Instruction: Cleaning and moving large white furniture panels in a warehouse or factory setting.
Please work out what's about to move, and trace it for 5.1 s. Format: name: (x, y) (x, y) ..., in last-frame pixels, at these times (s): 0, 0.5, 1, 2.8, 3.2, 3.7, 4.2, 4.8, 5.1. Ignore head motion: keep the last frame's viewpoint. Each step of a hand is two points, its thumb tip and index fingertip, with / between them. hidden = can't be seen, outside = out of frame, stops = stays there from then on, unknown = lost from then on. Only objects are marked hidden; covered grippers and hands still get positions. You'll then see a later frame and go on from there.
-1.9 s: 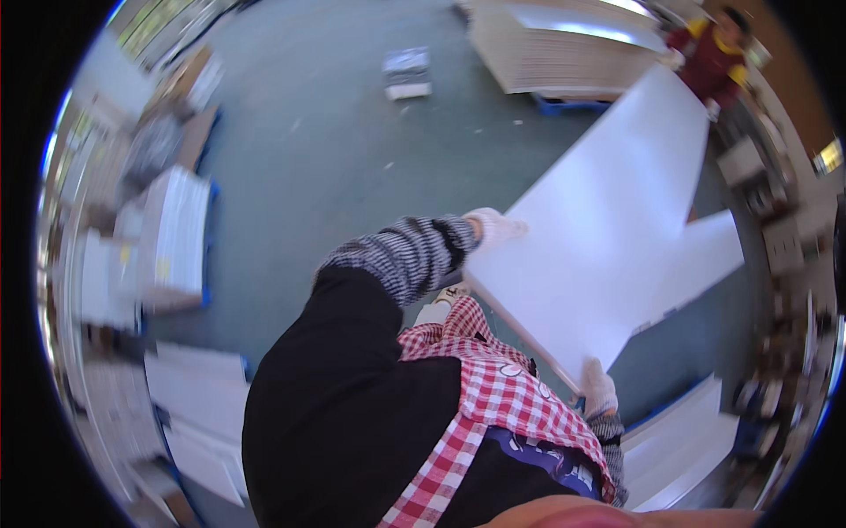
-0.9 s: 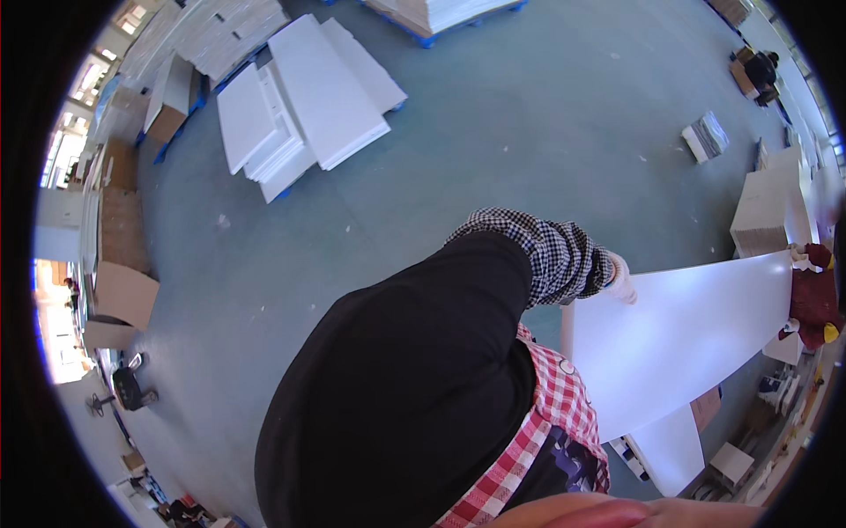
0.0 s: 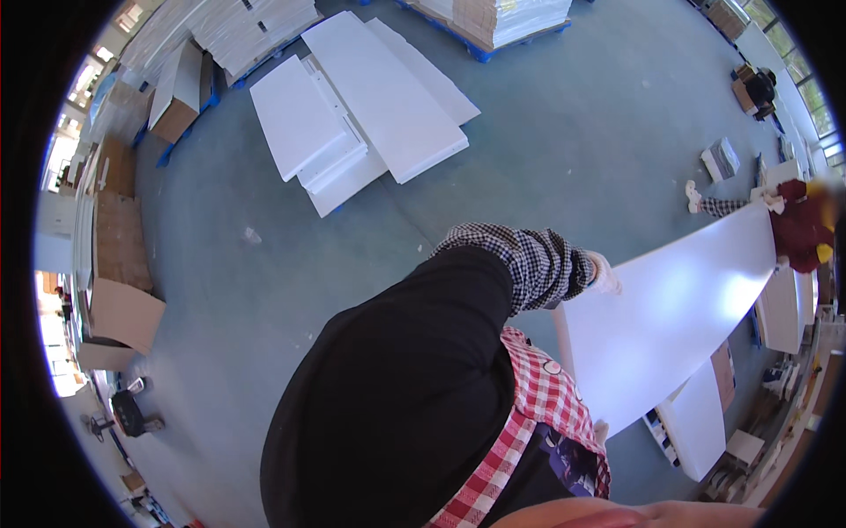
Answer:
long white panel: (671, 314) (655, 263) (652, 254) (659, 264) (669, 271) (671, 268) (664, 270) (650, 255) (623, 180)
white cleaning cloth: hidden (516, 281) (519, 274) hidden hidden (502, 224) (479, 208) (429, 205) (350, 162)
small blue and white eraser: hidden hidden hidden hidden hidden hidden hidden (478, 420) (456, 421)
left hand: (606, 291)/(597, 288) (566, 233)/(581, 235) (586, 245)/(591, 238) (598, 241)/(577, 223) (605, 245)/(577, 232) (592, 222)/(565, 204) (573, 215)/(546, 196) (543, 206)/(510, 194) (477, 143)/(459, 146)
right hand: (590, 416)/(589, 414) (618, 383)/(597, 390) (624, 372)/(605, 380) (592, 360)/(569, 363) (584, 363)/(560, 367) (570, 365)/(543, 368) (539, 366)/(510, 368) (520, 392)/(496, 386) (506, 391)/(490, 373)

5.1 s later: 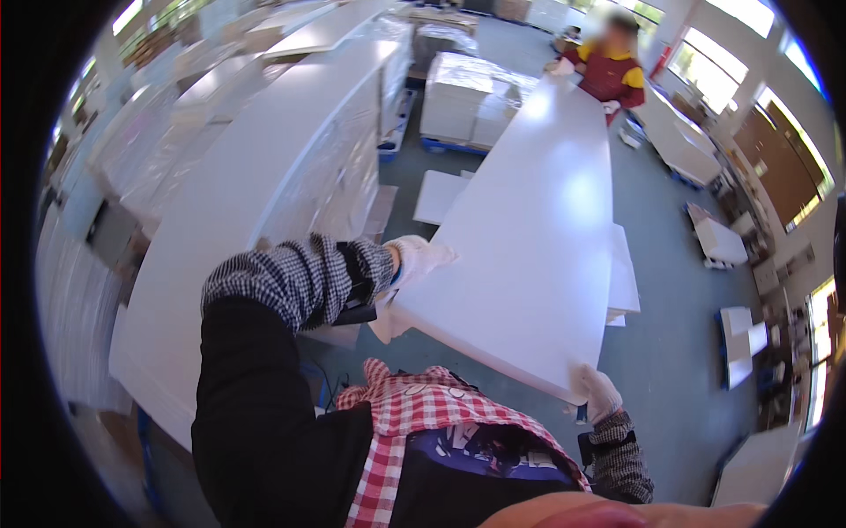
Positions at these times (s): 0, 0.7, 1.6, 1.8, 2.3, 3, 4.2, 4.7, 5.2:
long white panel: (535, 211) (456, 206) (398, 209) (387, 216) (360, 222) (342, 228) (322, 227) (320, 227) (372, 192)
white cleaning cloth: (389, 321) (326, 363) (307, 371) (295, 372) (260, 368) (244, 367) (218, 372) (173, 442) (196, 346)
small blue and white eraser: (582, 413) (567, 420) (505, 398) (488, 400) (449, 402) (402, 415) (418, 321) (403, 256) (418, 249)
left hand: (461, 253)/(444, 268) (366, 263)/(360, 280) (299, 276)/(277, 282) (287, 280)/(266, 277) (249, 275)/(228, 285) (217, 280)/(205, 295) (174, 325)/(171, 330) (117, 436)/(116, 440) (127, 252)/(123, 235)
right hand: (586, 364)/(568, 373) (568, 373)/(542, 383) (481, 357)/(473, 377) (461, 359)/(459, 386) (416, 365)/(425, 398) (362, 382)/(384, 413) (375, 291)/(388, 281) (376, 225)/(399, 202) (391, 227)/(395, 234)

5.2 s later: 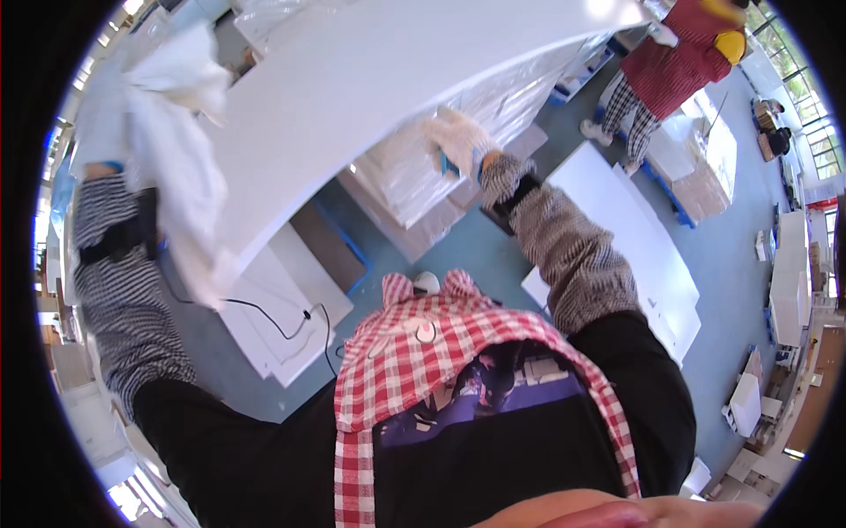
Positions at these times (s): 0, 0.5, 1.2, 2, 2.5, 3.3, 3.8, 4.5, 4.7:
long white panel: outside outside outside outside outside outside outside (548, 19) (558, 24)
white cleaning cloth: (178, 145) (369, 124) (488, 9) (540, 15) (556, 25) (535, 51) (505, 95) (477, 140) (480, 149)
small blue and white eraser: (447, 161) (569, 71) (565, 7) outside (590, 15) (577, 36) (561, 81) (536, 132) (537, 139)
left hand: (151, 56)/(160, 40) (391, 33)/(377, 38) outside outside outside (522, 5)/(529, 16) (492, 38)/(503, 52) (469, 86)/(477, 100) (469, 94)/(478, 107)
right hand: (429, 122)/(435, 132) (569, 37)/(561, 43) outside outside outside/(580, 2) (569, 9)/(565, 23) (548, 44)/(541, 66) (528, 92)/(516, 114) (530, 98)/(517, 119)

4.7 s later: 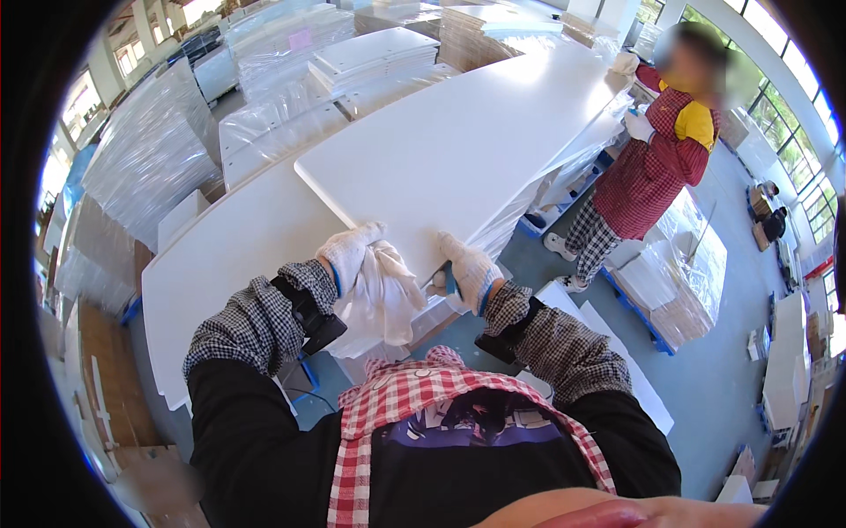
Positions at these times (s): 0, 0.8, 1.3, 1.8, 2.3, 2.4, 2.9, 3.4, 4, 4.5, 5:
long white panel: (469, 139) (368, 234) (271, 312) (248, 321) (246, 296) (256, 290) (308, 254) (303, 240) (308, 233) (245, 272) (311, 154)
white cleaning cloth: (383, 290) (297, 372) (227, 406) (235, 433) (230, 425) (233, 423) (244, 420) (232, 388) (236, 387) (242, 389) (273, 434)
small blue and white eraser: (449, 281) (356, 376) (268, 424) (256, 409) (251, 402) (274, 386) (426, 283) (420, 271) (415, 255) (437, 389) (446, 527)
left hand: (378, 226)/(386, 242) (287, 311)/(297, 326) (217, 354)/(227, 362) (216, 388)/(231, 391) (208, 385)/(229, 387) (212, 383)/(232, 390) (220, 390)/(236, 386) (194, 358)/(210, 351) (195, 353)/(210, 347) (209, 351)/(225, 355) (278, 418)/(279, 421)
right hand: (444, 232)/(429, 257) (338, 336)/(334, 348) (245, 386)/(252, 403) (235, 381)/(239, 392) (230, 368)/(238, 378) (250, 356)/(260, 369) (427, 226)/(416, 251) (405, 220)/(411, 253) (402, 208)/(406, 244) (440, 368)/(441, 375) outside

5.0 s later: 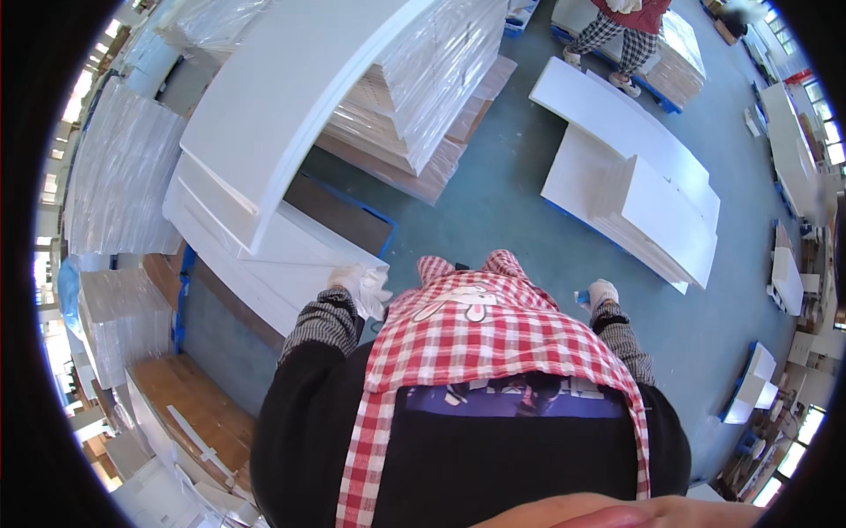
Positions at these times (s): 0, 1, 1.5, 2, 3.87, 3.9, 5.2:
white cleaning cloth: (369, 290) (538, 302) (660, 304) (719, 320) (778, 188) (780, 185) hidden
small blue and white eraser: (582, 298) (619, 394) (686, 398) hidden (811, 231) (811, 237) (811, 208)
left hand: (367, 263)/(367, 273) (561, 290)/(544, 289) (675, 289)/(665, 291) (728, 301)/(718, 302) (778, 181)/(774, 177) (780, 178)/(775, 173) (786, 156)/(783, 155)
right hand: (585, 307)/(591, 301) (631, 395)/(618, 401) (693, 396)/(689, 398) (742, 409)/(737, 413) (812, 230)/(810, 231) (812, 236)/(811, 237) (812, 208)/(811, 212)

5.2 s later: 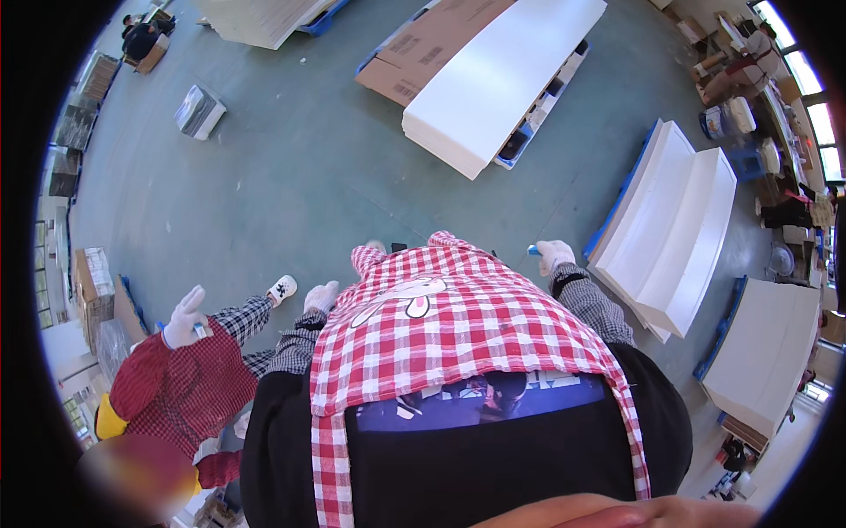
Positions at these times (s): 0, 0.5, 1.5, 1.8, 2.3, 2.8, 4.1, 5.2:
white cleaning cloth: hidden (326, 268) (381, 227) (451, 215) (462, 194) (522, 206) (496, 210) (500, 133)
small blue and white eraser: (534, 249) (524, 317) (463, 238) (503, 219) (503, 231) (498, 231) (468, 201) (452, 193)
left hand: (334, 298)/(331, 298) (328, 240)/(322, 246) (395, 173)/(399, 177) (462, 181)/(460, 177) (483, 166)/(492, 147) (533, 198)/(546, 182) (481, 214)/(483, 210) (455, 193)/(455, 177)
right hand: (538, 250)/(537, 260) (528, 307)/(530, 312) (473, 244)/(471, 242) (507, 225)/(504, 221) (510, 236)/(507, 224) (504, 239)/(505, 224) (476, 206)/(469, 205) (485, 125)/(497, 113)

